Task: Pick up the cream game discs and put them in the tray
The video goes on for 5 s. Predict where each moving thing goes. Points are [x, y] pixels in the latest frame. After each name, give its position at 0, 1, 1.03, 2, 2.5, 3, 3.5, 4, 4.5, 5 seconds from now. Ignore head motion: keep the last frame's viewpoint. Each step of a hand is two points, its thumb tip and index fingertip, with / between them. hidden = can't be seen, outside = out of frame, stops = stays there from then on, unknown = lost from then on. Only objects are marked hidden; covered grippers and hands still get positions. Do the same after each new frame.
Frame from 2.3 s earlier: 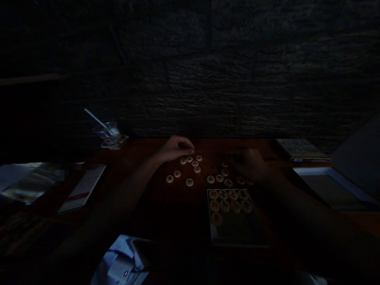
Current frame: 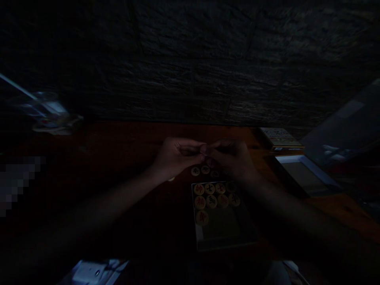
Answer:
left hand: [208, 158]/[209, 147] [205, 149]/[206, 143] [205, 149]/[206, 142] [208, 156]/[209, 146] [206, 158]/[208, 143] [206, 157]/[208, 147] [208, 158]/[209, 143] [206, 155]/[209, 146] [207, 151]/[207, 143] [208, 156]/[207, 143]
right hand: [201, 149]/[203, 154] [204, 147]/[202, 150] [204, 147]/[202, 150] [202, 151]/[203, 152] [202, 152]/[199, 147] [201, 152]/[200, 152] [202, 154]/[201, 149] [201, 150]/[200, 153] [201, 157]/[202, 148] [204, 145]/[201, 150]

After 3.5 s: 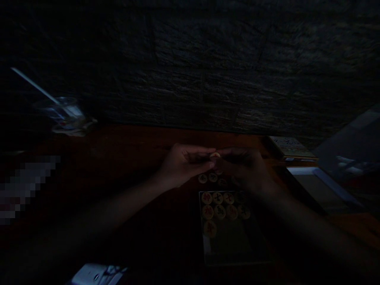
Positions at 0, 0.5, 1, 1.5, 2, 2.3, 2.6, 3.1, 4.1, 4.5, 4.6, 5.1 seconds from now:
left hand: [218, 166]/[218, 151] [216, 164]/[218, 154] [217, 160]/[217, 151] [217, 164]/[216, 151] [215, 162]/[216, 149] [214, 165]/[215, 151] [213, 152]/[211, 157] [216, 153]/[216, 165] [218, 159]/[217, 166] [218, 159]/[217, 166] [218, 160]/[217, 166] [217, 160]/[219, 164]
right hand: [211, 162]/[210, 157] [210, 158]/[209, 161] [210, 165]/[211, 156] [214, 153]/[209, 158] [213, 153]/[210, 156] [211, 157]/[205, 162] [215, 156]/[210, 146] [213, 165]/[207, 150] [213, 167]/[208, 152] stops

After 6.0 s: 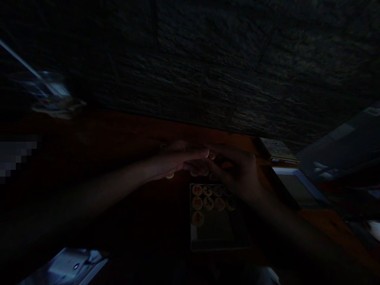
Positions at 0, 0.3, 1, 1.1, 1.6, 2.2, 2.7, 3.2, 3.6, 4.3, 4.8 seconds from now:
left hand: [211, 153]/[210, 161] [212, 157]/[211, 159] [207, 153]/[209, 144] [206, 154]/[208, 141] [210, 153]/[209, 145] [210, 161]/[212, 148] [209, 160]/[211, 143] [210, 157]/[211, 148] [209, 151]/[209, 144] [208, 146]/[207, 138] [208, 149]/[209, 142]
right hand: [207, 161]/[203, 147] [205, 163]/[202, 147] [210, 157]/[201, 148] [210, 154]/[202, 147] [205, 155]/[204, 147] [204, 152]/[204, 155] [205, 154]/[204, 148] [204, 154]/[204, 153] [203, 152]/[203, 149] [209, 157]/[205, 149] [208, 158]/[204, 145]

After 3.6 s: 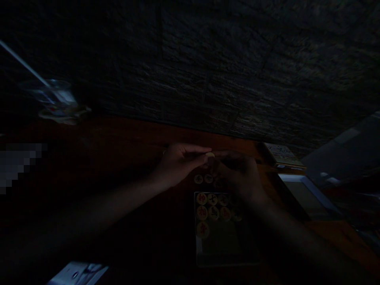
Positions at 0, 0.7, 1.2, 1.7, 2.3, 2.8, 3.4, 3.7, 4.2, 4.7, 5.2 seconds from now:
cream game disc with red character: [210, 158] [211, 157] [209, 157] [209, 159] [221, 170] hidden hidden hidden hidden hidden [204, 230]
left hand: [213, 159]/[213, 151] [213, 154]/[211, 145] [213, 156]/[213, 149] [211, 158]/[209, 145] [205, 151]/[208, 150] [210, 159]/[211, 163] [209, 160]/[211, 164] [209, 160]/[210, 164] [208, 159]/[210, 163] [206, 156]/[207, 160] [165, 106]/[170, 110]
right hand: [208, 160]/[207, 157] [213, 164]/[209, 156] [213, 165]/[208, 153] [211, 168]/[208, 157] [224, 176]/[217, 169] [233, 242]/[201, 242] [229, 241]/[198, 236] [232, 241]/[202, 241] [231, 240]/[200, 240] [232, 240]/[200, 234] [262, 213]/[250, 211]

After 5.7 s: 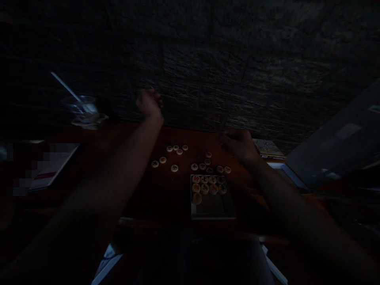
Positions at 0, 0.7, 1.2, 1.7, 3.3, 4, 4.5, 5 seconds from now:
left hand: [140, 89]/[156, 91] [175, 137]/[178, 138] [174, 139]/[177, 141] [174, 150]/[175, 147] [173, 137]/[174, 138] stops
right hand: [217, 135]/[216, 141] [217, 137]/[217, 145] [216, 139]/[216, 146] [215, 139]/[217, 148] [215, 145]/[218, 149] [215, 160]/[216, 164] [215, 169]/[212, 169] [211, 171]/[209, 171]

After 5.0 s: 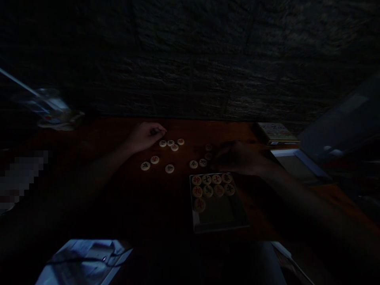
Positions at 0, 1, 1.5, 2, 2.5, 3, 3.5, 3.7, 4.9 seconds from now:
cream game disc with black character: [212, 165] [220, 144] [213, 150] [210, 149] [213, 153] [211, 148] stops
left hand: [166, 133]/[167, 134] [192, 128]/[194, 130] [215, 150]/[214, 148] [214, 150]/[211, 146] [215, 161]/[216, 151] [214, 149]/[210, 145] [215, 151]/[214, 144] [216, 156]/[215, 146] [216, 152]/[214, 141]
right hand: [214, 168]/[212, 167] [218, 150]/[214, 142] [213, 154]/[214, 146] [212, 153]/[209, 147] [209, 154]/[212, 154] [209, 153]/[207, 149] [210, 150]/[209, 149] [210, 151]/[211, 151] [211, 152]/[210, 148]

